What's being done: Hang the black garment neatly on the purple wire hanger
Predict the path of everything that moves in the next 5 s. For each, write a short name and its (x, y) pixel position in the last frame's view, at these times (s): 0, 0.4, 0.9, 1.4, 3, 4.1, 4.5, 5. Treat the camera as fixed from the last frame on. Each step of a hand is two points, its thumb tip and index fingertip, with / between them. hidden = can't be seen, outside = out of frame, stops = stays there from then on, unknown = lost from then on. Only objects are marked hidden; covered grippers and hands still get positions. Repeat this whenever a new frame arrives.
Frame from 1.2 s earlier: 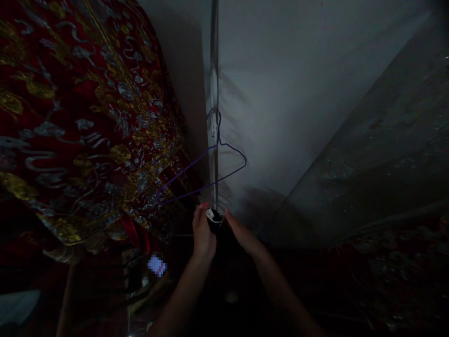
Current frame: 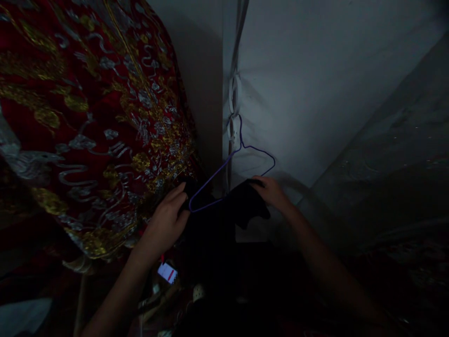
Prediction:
black garment: (219, 223) (222, 222) (238, 223) (237, 213) (252, 210) (228, 218) (237, 206) (241, 210)
purple wire hanger: (235, 167) (247, 162) (250, 163) (238, 160) (243, 157) (212, 169) (236, 149) (230, 156)
left hand: (186, 207)/(191, 205) (188, 201)/(188, 204) (202, 189)/(204, 190) (199, 174)/(213, 165) (205, 168)/(205, 168) (207, 160)/(207, 163) (217, 194)/(217, 194) (226, 207)/(221, 207)
right hand: (250, 182)/(245, 184) (260, 187)/(257, 190) (267, 196)/(261, 196) (301, 192)/(310, 175) (300, 174)/(290, 174) (278, 174)/(271, 180) (310, 158)/(301, 165) (297, 173)/(287, 180)

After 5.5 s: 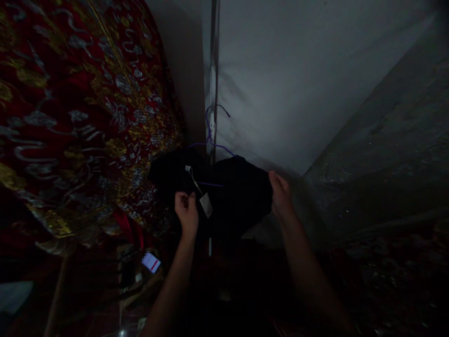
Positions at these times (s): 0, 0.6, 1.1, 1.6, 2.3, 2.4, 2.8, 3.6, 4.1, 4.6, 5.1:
black garment: (217, 198) (203, 193) (198, 188) (201, 191) (214, 192) (213, 190) (210, 189) (207, 188) (208, 194) (209, 192) (213, 193)
left hand: (193, 193)/(189, 199) (206, 223)/(199, 209) (189, 209)/(184, 203) (199, 212)/(196, 211) (217, 224)/(215, 217) (213, 220)/(210, 213) (204, 217)/(204, 210) (212, 218)/(214, 220) (207, 223)/(206, 224) (212, 223)/(214, 225) (213, 227)/(216, 228)
right hand: (270, 172)/(266, 181) (211, 221)/(214, 233) (200, 206)/(201, 193) (207, 221)/(205, 231) (221, 220)/(221, 232) (219, 208)/(218, 220) (217, 202)/(218, 207) (213, 213)/(212, 223) (213, 176)/(217, 191) (213, 220)/(216, 224) (215, 226)/(217, 231)

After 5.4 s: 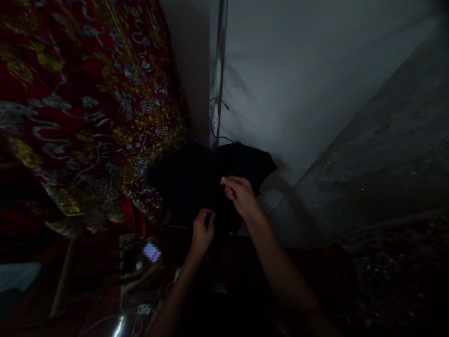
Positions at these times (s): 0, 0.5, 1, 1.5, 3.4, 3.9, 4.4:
black garment: (212, 187) (208, 188) (206, 177) (210, 215) (218, 195) (217, 196) (218, 187)
purple wire hanger: (213, 140) (213, 140) (213, 140) (213, 140) (215, 149) (212, 146) (208, 136)
left hand: (215, 214)/(216, 215) (207, 164)/(213, 160) (153, 174)/(155, 173) (216, 191)/(217, 191) (177, 151)/(185, 150) (189, 145)/(195, 146) (191, 144)/(191, 142)
right hand: (221, 179)/(222, 186) (213, 162)/(217, 170) (205, 197)/(208, 205) (214, 199)/(209, 196) (273, 170)/(278, 156) unknown

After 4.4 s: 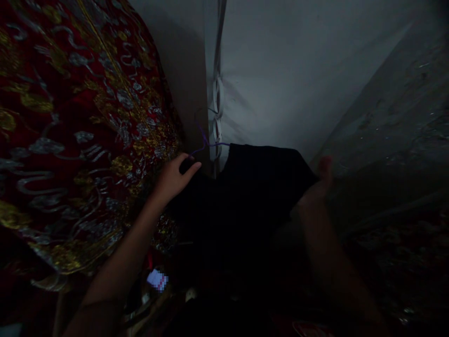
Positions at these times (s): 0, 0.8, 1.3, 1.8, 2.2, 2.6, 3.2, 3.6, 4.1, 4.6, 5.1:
black garment: (232, 206) (220, 269) (222, 208) (209, 210) (216, 201) (222, 198) (221, 204) (222, 215) (219, 196) (229, 209) (240, 259)
purple wire hanger: (208, 152) (230, 200) (228, 140) (224, 156) stops
left hand: (196, 165)/(194, 161) (262, 192)/(275, 191) (161, 211)/(170, 207) (183, 219)/(181, 218) (199, 236)/(189, 228) (232, 236)/(232, 237) (226, 232)/(227, 233) (216, 187)/(219, 178) (159, 173)/(162, 177) (201, 211)/(201, 214) (231, 234)/(232, 225)

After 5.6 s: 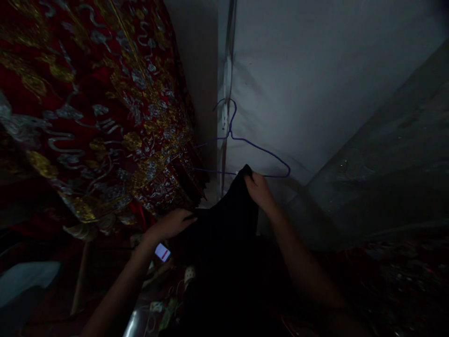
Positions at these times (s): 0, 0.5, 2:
black garment: (226, 225) (215, 199) (242, 191)
purple wire hanger: (232, 153) (240, 152) (258, 131)
left hand: (198, 222)/(192, 226) (190, 163)/(190, 163) (209, 134)/(209, 122)
right hand: (244, 174)/(238, 177) (252, 175)/(261, 187) (327, 166)/(309, 168)

